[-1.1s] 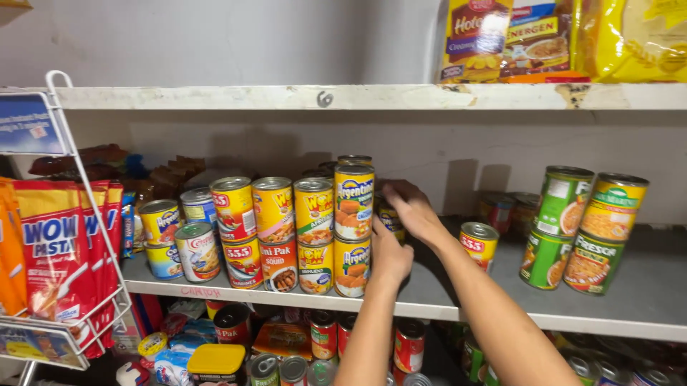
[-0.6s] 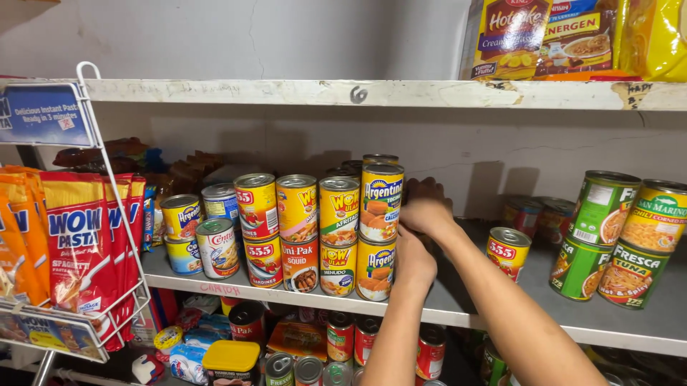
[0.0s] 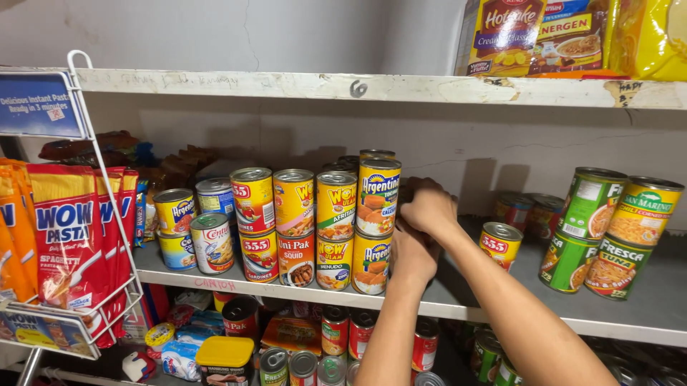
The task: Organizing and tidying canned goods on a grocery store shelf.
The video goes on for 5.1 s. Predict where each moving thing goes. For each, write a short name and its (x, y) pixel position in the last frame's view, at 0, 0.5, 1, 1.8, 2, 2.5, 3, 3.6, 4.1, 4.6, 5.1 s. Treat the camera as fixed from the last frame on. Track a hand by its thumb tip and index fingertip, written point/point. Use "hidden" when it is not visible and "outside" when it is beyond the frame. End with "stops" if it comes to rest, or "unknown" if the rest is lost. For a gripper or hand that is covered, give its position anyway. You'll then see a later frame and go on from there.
yellow Argentina corned beef can: hidden (430, 228) (438, 224) outside outside outside outside outside outside outside outside
yellow Argentina corned beef can: hidden (442, 177) (586, 260) outside outside outside outside outside outside outside outside
left hand: (438, 236)/(408, 222) (437, 251)/(415, 225) (460, 233)/(416, 208) outside outside outside outside outside outside outside outside
right hand: (403, 205)/(407, 186) (448, 171)/(475, 159) (598, 218)/(584, 208) outside outside outside unknown

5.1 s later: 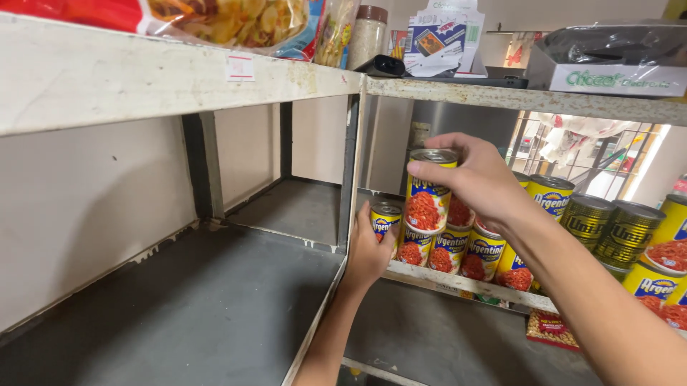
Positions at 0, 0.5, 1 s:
yellow Argentina corned beef can: (428, 191) (411, 172) (401, 171)
left hand: (394, 226)/(365, 201) (391, 227)/(367, 198) (414, 195)/(393, 176)
right hand: (415, 168)/(425, 147) (395, 151)/(414, 131) (390, 151)/(409, 125)

